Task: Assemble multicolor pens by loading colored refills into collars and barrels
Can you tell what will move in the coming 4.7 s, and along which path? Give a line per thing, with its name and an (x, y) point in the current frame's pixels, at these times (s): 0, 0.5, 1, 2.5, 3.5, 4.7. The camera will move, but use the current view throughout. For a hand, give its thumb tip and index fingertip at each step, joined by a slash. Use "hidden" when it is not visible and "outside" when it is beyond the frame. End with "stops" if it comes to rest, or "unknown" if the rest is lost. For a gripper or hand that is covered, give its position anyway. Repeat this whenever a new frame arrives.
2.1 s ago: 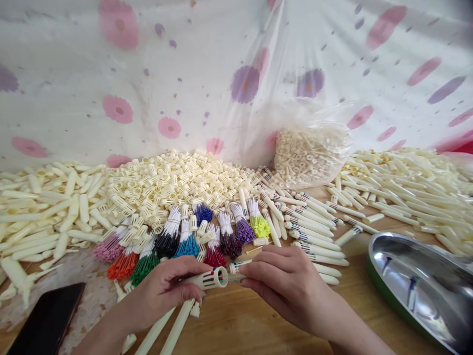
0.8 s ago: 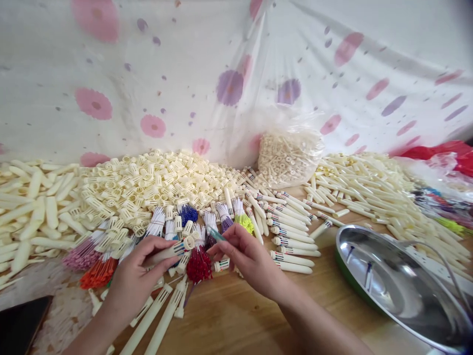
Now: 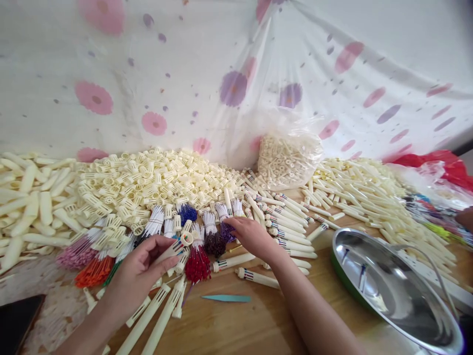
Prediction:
cream pen barrel with slotted collar: (169, 253) (172, 255) (191, 252) (177, 265) (176, 269) (179, 274)
purple-tipped refill: hidden (226, 230) (224, 229) (197, 276) (194, 259) (192, 265)
left hand: (178, 255)/(172, 248) (179, 257)/(176, 249) (202, 250)/(198, 247) (180, 263)/(179, 264) (190, 272)/(181, 266) (190, 279)/(183, 271)
right hand: (235, 230)/(224, 225) (232, 231)/(223, 231) (232, 232)/(222, 236) (219, 299)/(208, 306) (204, 261)/(193, 263) (203, 282)/(191, 268)

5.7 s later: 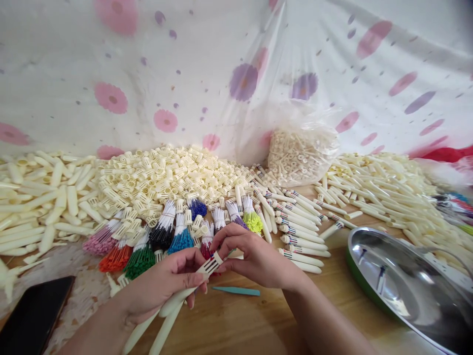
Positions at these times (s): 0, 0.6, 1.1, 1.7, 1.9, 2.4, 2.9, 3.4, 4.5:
cream pen barrel with slotted collar: (192, 283) (194, 284) (194, 296) (196, 269) (192, 268) (181, 261) (182, 252) (182, 252) (189, 257)
purple-tipped refill: (211, 262) (213, 265) (216, 279) (209, 256) hidden hidden hidden hidden hidden
yellow-tipped refill: hidden hidden hidden hidden hidden hidden (255, 237) (253, 239) (231, 234)
left hand: (211, 274)/(206, 274) (210, 275)/(207, 275) (213, 290)/(208, 288) (212, 265)/(206, 267) (207, 255)/(206, 261) (193, 243)/(194, 234) (189, 241)/(192, 226) (190, 243)/(194, 227) (188, 252)/(198, 240)
right hand: (217, 269)/(222, 270) (229, 264)/(222, 270) (227, 278)/(229, 286) (228, 262)/(221, 262) (226, 245)/(219, 247) (237, 220)/(244, 232) (260, 216)/(260, 218) (254, 224)/(255, 229) (258, 224)/(257, 230)

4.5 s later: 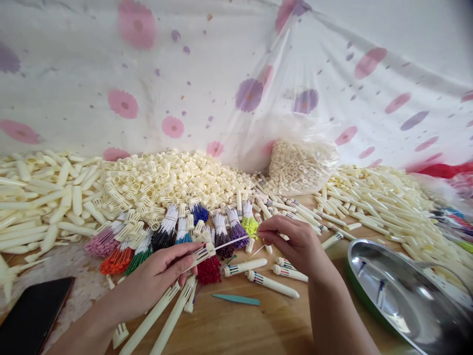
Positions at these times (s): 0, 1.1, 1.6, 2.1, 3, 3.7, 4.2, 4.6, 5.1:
cream pen barrel with slotted collar: (192, 261) (196, 261) (197, 260) (189, 270) (191, 288) (191, 296) (197, 279) (201, 284) (194, 265)
yellow-tipped refill: (235, 241) (218, 251) (216, 252) (210, 257) (215, 275) (214, 280) (215, 271) (219, 276) hidden
left hand: (191, 256)/(200, 245) (203, 262)/(211, 253) (202, 261)/(210, 250) (202, 263)/(207, 262) (204, 279)/(215, 280) (204, 283)/(212, 288) (205, 278)/(215, 274) (214, 279)/(220, 283) (205, 271)/(202, 258)
right hand: (262, 232)/(260, 237) (215, 244)/(223, 257) (220, 249)/(220, 260) (213, 250)/(219, 266) (223, 275)/(220, 284) (230, 277)/(220, 289) (223, 271)/(219, 283) (225, 278)/(227, 287) (232, 244)/(234, 256)

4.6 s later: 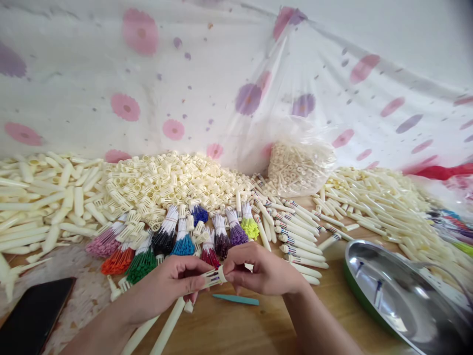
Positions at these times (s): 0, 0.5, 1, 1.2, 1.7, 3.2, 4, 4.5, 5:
cream pen barrel with slotted collar: (201, 282) (195, 264) (168, 284) (134, 282) (92, 309) (112, 312) (121, 308) (127, 311) (129, 306)
cream pen cap with stem: hidden hidden hidden hidden hidden (136, 286) (134, 300) (139, 301) (149, 287)
left hand: (215, 278)/(220, 281) (205, 270)/(203, 257) (176, 282)/(170, 278) (146, 284)/(139, 275) (98, 290)/(111, 282) (118, 309)/(110, 309) (130, 308)/(128, 305) (134, 313)/(136, 303) (131, 308)/(136, 302)
right hand: (225, 277)/(226, 286) (232, 243)/(233, 255) (220, 241)/(237, 258) (204, 254)/(216, 269) (185, 274)/(184, 277) (130, 297)/(143, 282) (136, 309)/(128, 291) (138, 298)/(153, 308) (151, 277)/(160, 291)

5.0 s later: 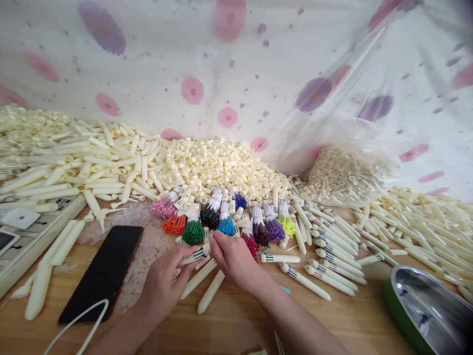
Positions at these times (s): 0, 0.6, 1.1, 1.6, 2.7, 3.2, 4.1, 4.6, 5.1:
cream pen barrel with slotted collar: (192, 257) (193, 258) (205, 244) (204, 244) (210, 248) (217, 247) stops
cream pen cap with stem: (208, 248) (209, 247) (221, 231) (227, 228) (220, 218) (229, 217) (233, 222) (224, 218) (229, 220)
left hand: (192, 260)/(196, 256) (200, 258)/(202, 257) (195, 251)/(195, 263) (191, 243)/(191, 263) (210, 258)/(210, 257) (214, 259)/(213, 265) (209, 253)/(213, 268) (206, 248)/(211, 261) (209, 250)/(212, 263)
right hand: (210, 240)/(218, 253) (208, 242)/(215, 251) (221, 224)/(228, 235) (228, 219)/(234, 231) (218, 226)/(205, 228) (232, 212)/(216, 228) (235, 207)/(218, 221) (228, 215)/(212, 210) (238, 208)/(214, 212)

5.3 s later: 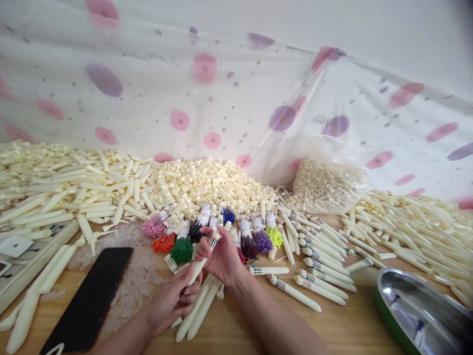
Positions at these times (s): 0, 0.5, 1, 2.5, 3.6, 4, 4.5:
cream pen barrel with slotted collar: (202, 258) (197, 258) (188, 255) hidden hidden hidden hidden
cream pen cap with stem: (217, 234) (210, 233) (203, 232) hidden hidden hidden hidden
cream pen barrel with slotted collar: (194, 310) (194, 310) (194, 310) (191, 280) (172, 281) (167, 297) (157, 291)
cream pen barrel with slotted collar: (204, 310) (204, 310) (204, 310) (209, 278) (192, 284) stops
left hand: (195, 266)/(200, 280) (191, 263)/(195, 281) (190, 268)/(187, 264) (187, 291)/(204, 291) (183, 264)/(183, 249) (186, 264)/(180, 269) (172, 251)/(168, 267)
right hand: (218, 221)/(203, 231) (214, 224)/(203, 227) (206, 226)/(197, 230) (226, 258)/(217, 259) (222, 264)/(216, 260) (225, 263)/(231, 276) (232, 265)/(236, 276)

